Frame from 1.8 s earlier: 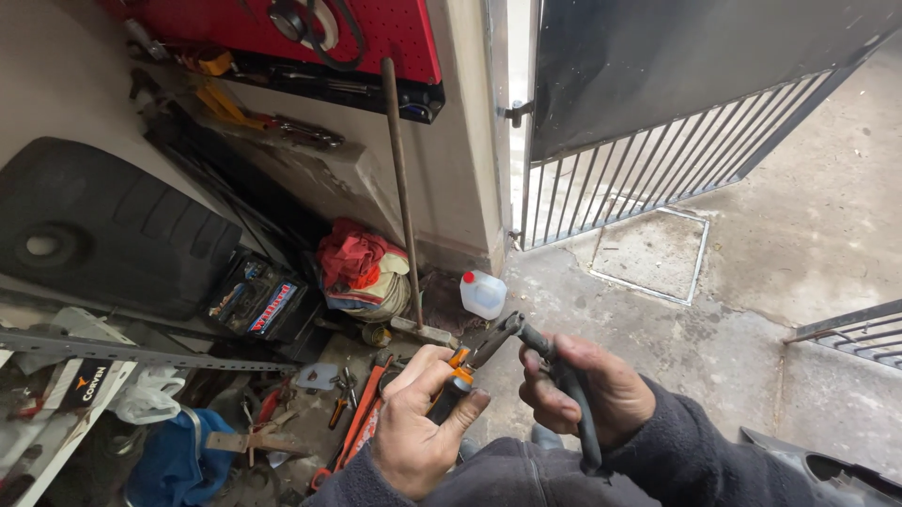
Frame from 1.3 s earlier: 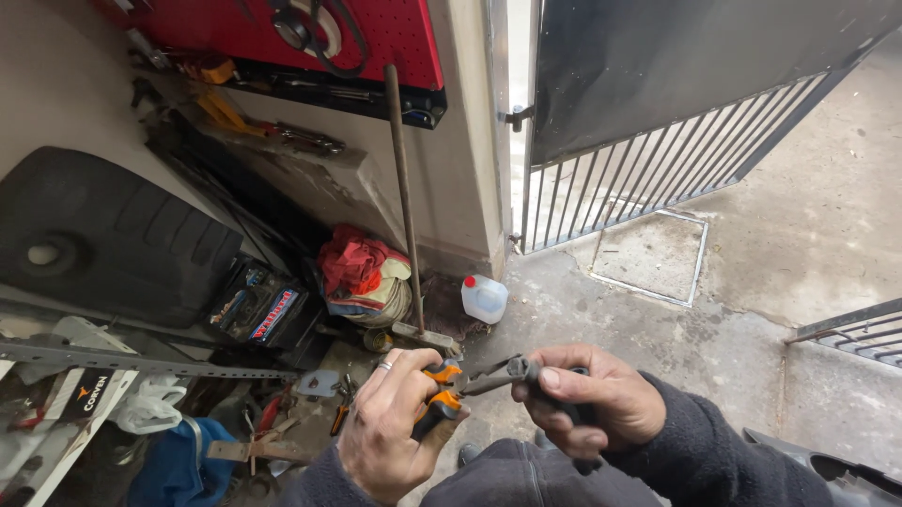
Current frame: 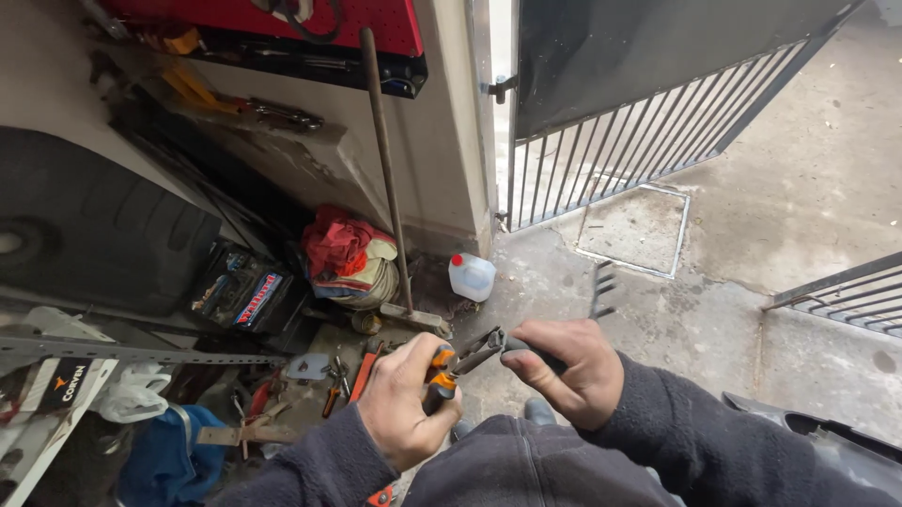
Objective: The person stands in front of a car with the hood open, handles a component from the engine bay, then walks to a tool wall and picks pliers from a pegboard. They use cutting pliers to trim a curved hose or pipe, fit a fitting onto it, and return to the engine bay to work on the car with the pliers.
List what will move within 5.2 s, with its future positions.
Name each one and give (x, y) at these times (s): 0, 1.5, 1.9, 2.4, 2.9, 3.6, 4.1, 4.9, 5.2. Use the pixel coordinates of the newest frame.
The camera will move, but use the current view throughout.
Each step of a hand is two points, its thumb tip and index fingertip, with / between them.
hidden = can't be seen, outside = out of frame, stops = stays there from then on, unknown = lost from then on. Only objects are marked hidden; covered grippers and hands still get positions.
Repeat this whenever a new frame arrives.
orange-handled needle-nose pliers: (445, 372) (443, 361) (449, 381) (465, 374) (467, 345) (478, 362) (450, 376) (455, 389) (450, 388)
curved black hose with branched metal pipe: (547, 361) (555, 381) (581, 303) (572, 333) (570, 396) (563, 292) (581, 389) (561, 336) (562, 345)
short dark tube fitting: (500, 339) (528, 393) (503, 347) (529, 336) (538, 413) (493, 301) (536, 392) (514, 361) (511, 357)
left hand: (456, 395)/(448, 362) (429, 364)/(437, 311) (468, 411)/(453, 370) (474, 405)/(462, 368) (456, 345)/(478, 294) (499, 396)/(486, 380) (460, 384)/(445, 338) (469, 395)/(443, 360) (458, 403)/(432, 368)
right hand: (510, 361)/(510, 355) (548, 383)/(540, 418) (530, 359)/(534, 337) (550, 353)/(548, 341) (562, 425)/(558, 431) (518, 303)/(517, 283) (556, 394)/(571, 406) (542, 349)/(531, 340) (549, 345)/(530, 329)

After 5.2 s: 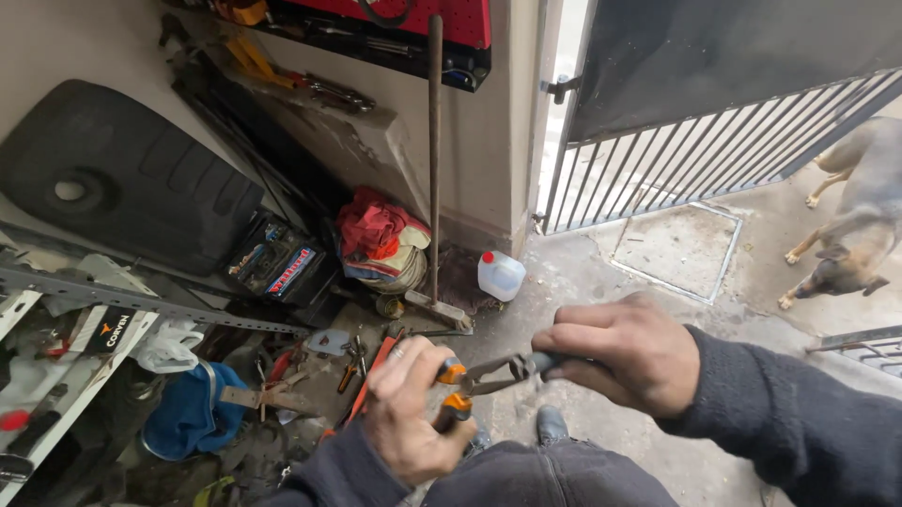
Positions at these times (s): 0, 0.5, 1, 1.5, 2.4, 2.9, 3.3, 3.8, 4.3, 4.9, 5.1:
orange-handled needle-nose pliers: (457, 387) (404, 394) (441, 383) (424, 357) (488, 402) (494, 401) (389, 383) (415, 362) (490, 360) (482, 334) (478, 332)
curved black hose with branched metal pipe: (571, 363) (696, 225) (661, 297) (569, 461) (579, 465) (576, 469) (602, 447) (572, 416) (575, 423) (566, 408) (578, 374)
short dark tube fitting: (520, 368) (422, 327) (428, 321) (407, 313) (521, 385) (530, 376) (357, 344) (437, 310) (520, 331) (518, 292) (517, 280)
left hand: (461, 402)/(443, 365) (430, 421)/(422, 395) (460, 383)/(463, 383) (454, 374)/(445, 346) (503, 433)/(519, 415) (508, 434)/(525, 414) (453, 416)/(454, 383) (448, 373)/(438, 363) (527, 362)/(520, 334) (516, 340)/(503, 319) (504, 343)/(492, 327)
right hand: (558, 362)/(543, 344) (660, 212)/(658, 204) (717, 244)/(674, 259) (586, 369)/(563, 374) (558, 391)/(544, 384) (546, 396)/(538, 382) (613, 363)/(594, 375) (577, 387)/(542, 348) (556, 388)/(525, 374) (553, 374)/(530, 375) (581, 364)/(560, 358)

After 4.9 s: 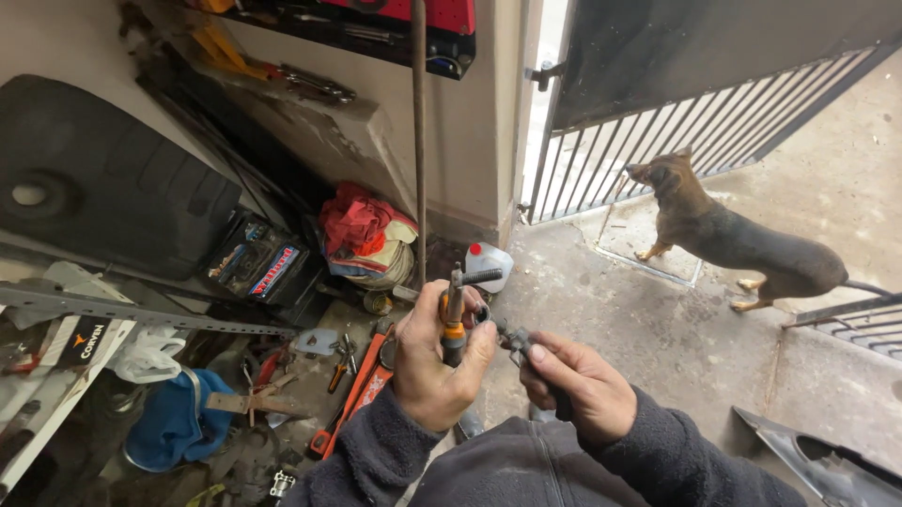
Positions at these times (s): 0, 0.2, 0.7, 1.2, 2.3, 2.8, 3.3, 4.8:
orange-handled needle-nose pliers: (452, 324) (451, 323) (499, 390) (513, 430) outside outside outside (741, 458)
curved black hose with branched metal pipe: (552, 383) (563, 346) (579, 363) (627, 431) outside outside outside outside
short dark tube fitting: (481, 276) (480, 264) (556, 363) hidden outside hidden hidden hidden
left hand: (488, 324)/(471, 305) (478, 329)/(464, 316) (503, 412)/(493, 368) (531, 447)/(538, 430) outside outside outside outside
right hand: (539, 351)/(518, 357) (564, 336)/(544, 334) (572, 360)/(562, 373) (634, 406)/(607, 418) outside outside outside outside

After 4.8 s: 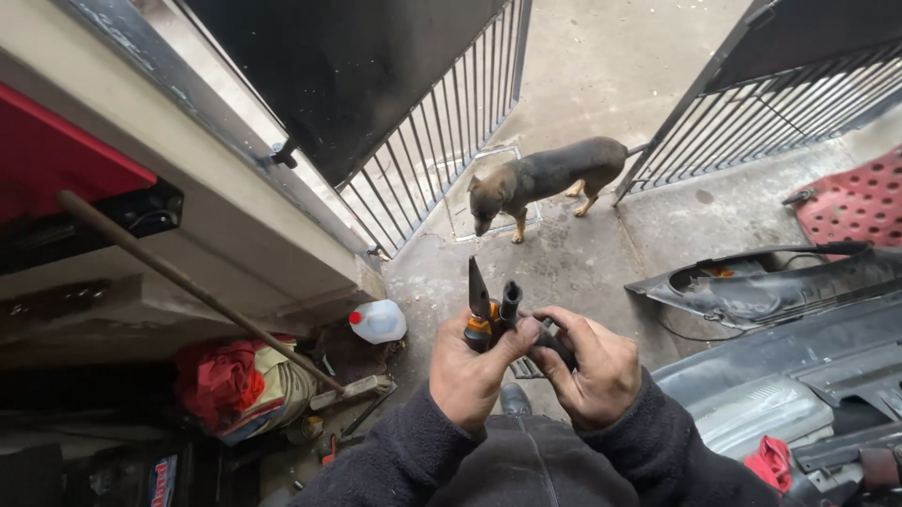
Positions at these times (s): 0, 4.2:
curved black hose with branched metal pipe: (543, 338) (297, 415)
left hand: (532, 330)/(530, 326) outside
right hand: (532, 347)/(541, 309) (299, 397)/(309, 399)

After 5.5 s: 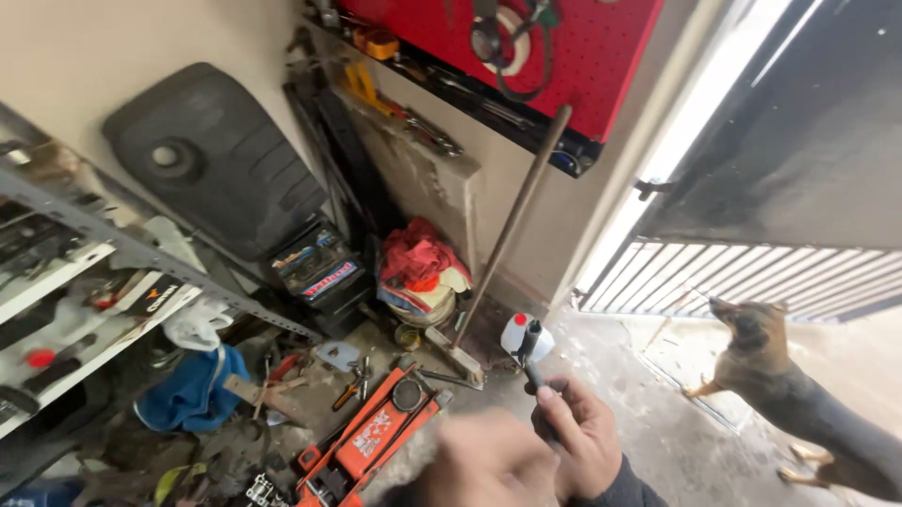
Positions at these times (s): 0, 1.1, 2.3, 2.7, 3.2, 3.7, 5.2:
curved black hose with branched metal pipe: (537, 383) (515, 397) (555, 419) (554, 416) (556, 406) (565, 422) hidden
right hand: (546, 392)/(536, 389) (525, 398)/(504, 410) (568, 392)/(540, 384) (575, 395)/(542, 375) (586, 392)/(565, 374) (587, 414)/(563, 395) unknown

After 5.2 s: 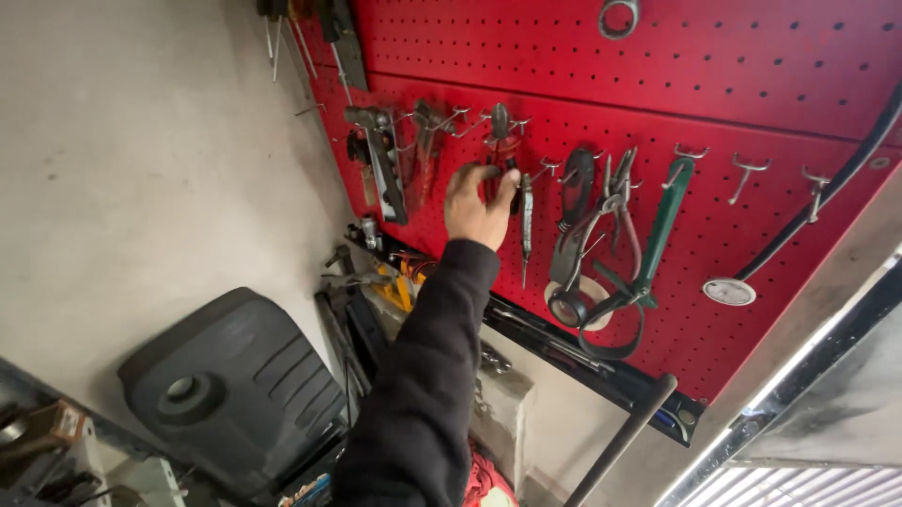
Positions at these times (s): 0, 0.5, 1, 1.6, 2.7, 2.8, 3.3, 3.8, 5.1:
red-handled cutting pliers: (502, 144) (495, 152) (410, 228) outside outside outside outside outside outside
left hand: (515, 176)/(494, 171) (510, 173)/(492, 171) (425, 262)/(426, 261) outside outside outside outside outside outside

